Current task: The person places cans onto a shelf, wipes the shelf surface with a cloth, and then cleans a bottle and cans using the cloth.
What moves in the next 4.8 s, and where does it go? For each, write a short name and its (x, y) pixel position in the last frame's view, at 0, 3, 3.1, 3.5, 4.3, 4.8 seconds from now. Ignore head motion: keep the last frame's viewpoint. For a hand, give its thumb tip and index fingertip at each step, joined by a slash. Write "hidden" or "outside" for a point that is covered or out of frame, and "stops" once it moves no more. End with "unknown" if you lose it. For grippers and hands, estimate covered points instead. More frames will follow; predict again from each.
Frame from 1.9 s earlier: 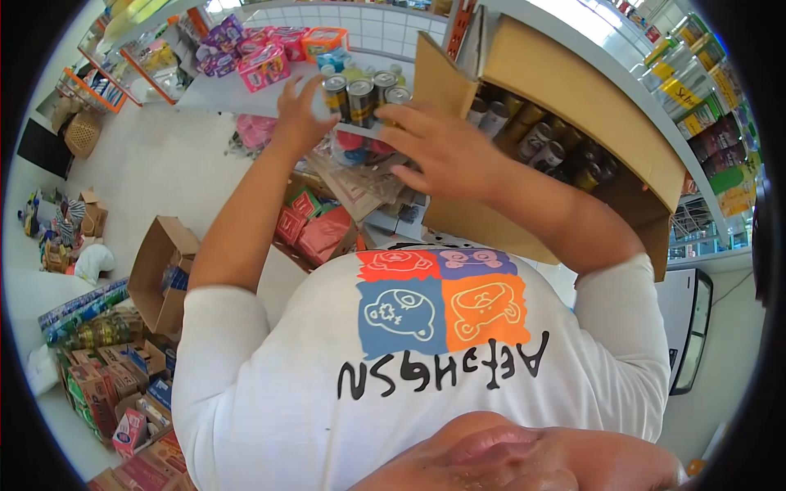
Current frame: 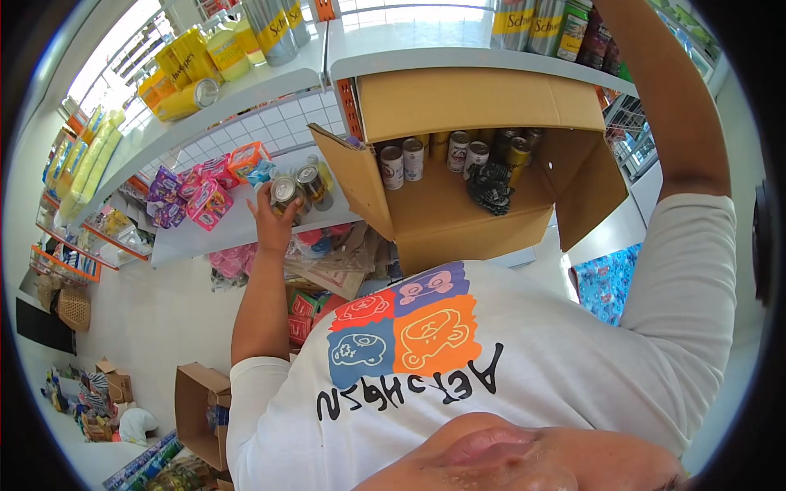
silver Schweppes can: (286, 196) hidden hidden outside hidden hidden

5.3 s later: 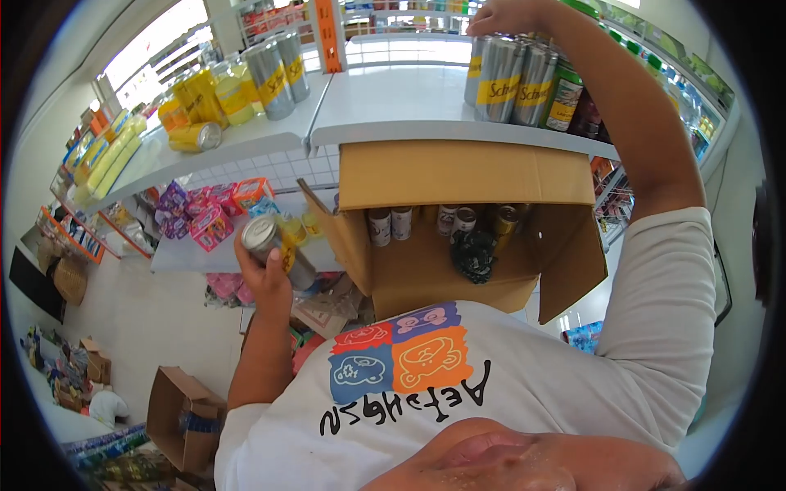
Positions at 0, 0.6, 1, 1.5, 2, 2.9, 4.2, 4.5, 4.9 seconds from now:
silver Schweppes can: (278, 252) (337, 173) (465, 3) (473, 62) (472, 70) hidden hidden hidden hidden
green checked cloth: (473, 254) (473, 254) (473, 254) (473, 254) (473, 254) (473, 254) (330, 329) (303, 337) (332, 54)
left hand: (273, 246)/(247, 224) (360, 218)/(240, 155) (333, 252)/(314, 213) (342, 264)/(334, 237) (348, 276)/(343, 253) (289, 355)/(283, 336) (325, 353)/(307, 326) (283, 333)/(284, 317) (261, 353)/(262, 347)
right hand: (470, 37)/(472, 32) (343, 155)/(322, 124) outside (470, 26)/(459, 23) (455, 38)/(454, 39) (459, 93)/(453, 81) (349, 332)/(337, 319) (325, 333)/(304, 315) (372, 76)/(349, 52)

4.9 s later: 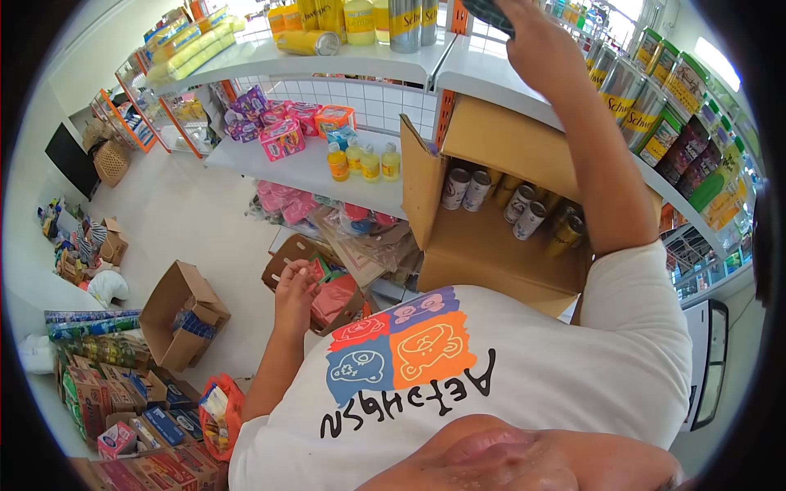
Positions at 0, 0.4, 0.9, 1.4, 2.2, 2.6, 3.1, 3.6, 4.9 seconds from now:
green checked cloth: (489, 12) (482, 35) (480, 63) (528, 52) (495, 45) (205, 164) (250, 299) (256, 298) (297, 269)
pair of silver Schweppes cans: (411, 23) (411, 23) (411, 23) (411, 23) (411, 23) (411, 23) (411, 23) (411, 17) (561, 244)
left hand: (302, 268)/(304, 263) (297, 279)/(300, 274) (297, 273)/(301, 269) (301, 287)/(305, 282) (287, 296)/(292, 291) (259, 287)/(261, 251) (243, 295)/(248, 281) (251, 294)/(254, 282) (285, 262)/(296, 255)
right hand: (516, 46)/(501, 18) (501, 46)/(478, 39) (522, 73)/(477, 69) (539, 64)/(538, 64) (490, 37)/(479, 35) (308, 140)/(268, 133) outside (394, 10)/outside (546, 236)/(581, 232)

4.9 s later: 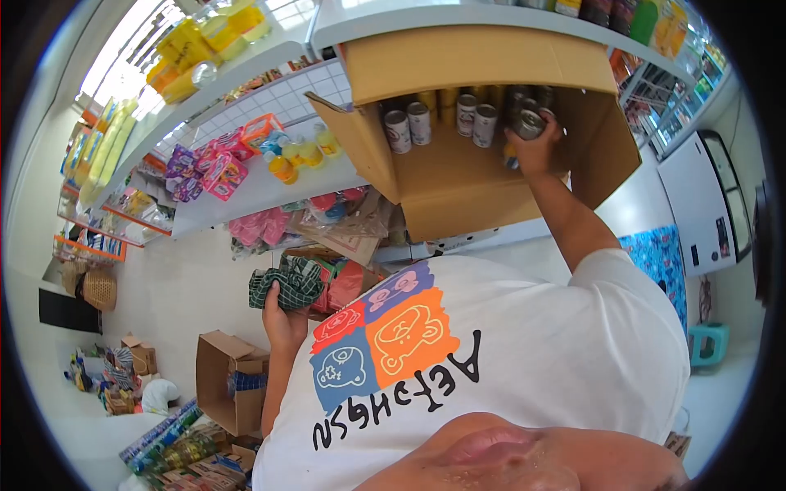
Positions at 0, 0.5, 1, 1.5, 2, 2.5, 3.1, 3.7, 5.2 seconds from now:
green checked cloth: (286, 284) (304, 278) (295, 275) (280, 304) (274, 344) (276, 336) (277, 326) (286, 302) hidden
yellow Schweppes can: (188, 83) (188, 83) (188, 83) (188, 83) (180, 86) (292, 98) (441, 144) (438, 119) hidden
left hand: (275, 283)/(282, 271) (288, 278)/(297, 268) (285, 277)/(285, 266) (273, 304)/(269, 291) (268, 346)/(263, 335) unknown
right hand: (507, 132)/(538, 112) (497, 122)/(537, 106) (497, 145)/(537, 115) (342, 165)/(320, 147) (200, 87)/(208, 59) unknown

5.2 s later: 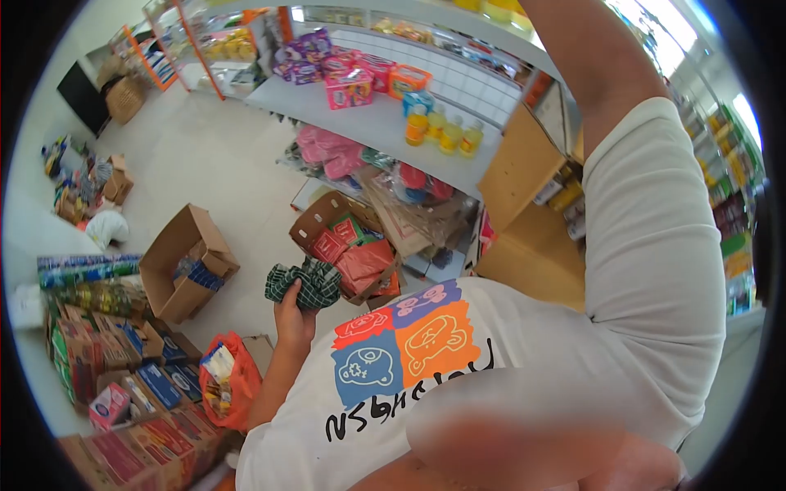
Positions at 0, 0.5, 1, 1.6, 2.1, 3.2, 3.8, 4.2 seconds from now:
green checked cloth: hidden hidden hidden (396, 245) (442, 271) (458, 338) (459, 336) (496, 257)
pair of yellow Schweppes cans: hidden hidden hidden (573, 238) (563, 208) (555, 196) (600, 235) (600, 235)
large open cardboard box: (547, 209) (547, 209) (547, 209) (547, 209) (547, 209) (547, 209) (547, 209) (589, 241)

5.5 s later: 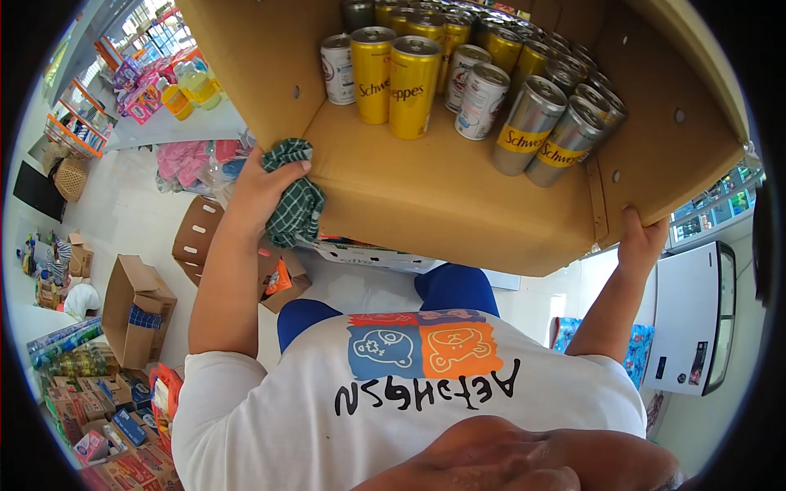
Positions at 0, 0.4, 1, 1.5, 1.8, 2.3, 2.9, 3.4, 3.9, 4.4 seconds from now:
green checked cloth: (292, 194) (361, 204) (363, 214) (288, 265) (273, 296) (236, 337) (184, 335) (220, 331) (278, 311) (281, 325)
large open cardboard box: (467, 117) (516, 124) (514, 115) (531, 98) stops
dark drink bottle with purple cap: hidden (261, 66) (261, 66) (261, 66) (261, 66) (271, 49) (228, 334) (261, 322) (324, 305) (323, 301)
left hand: (304, 164)/(294, 138) (382, 174)/(362, 136) (362, 186)/(333, 142) (236, 254)/(268, 231) (238, 280)/(263, 254) (204, 333)/(227, 300) (190, 366)/(162, 290) (218, 331)/(210, 307) (251, 313)/(253, 280) (251, 331)/(268, 300)
right hand: (630, 203)/(644, 183) (660, 218)/(670, 202) (660, 207)/(700, 211) (480, 215)/(490, 192) (273, 241)/(247, 222) (254, 86)/(285, 64) (245, 345)/(250, 323) (281, 349)/(280, 304) (343, 317)/(302, 317) (346, 329)/(309, 308)

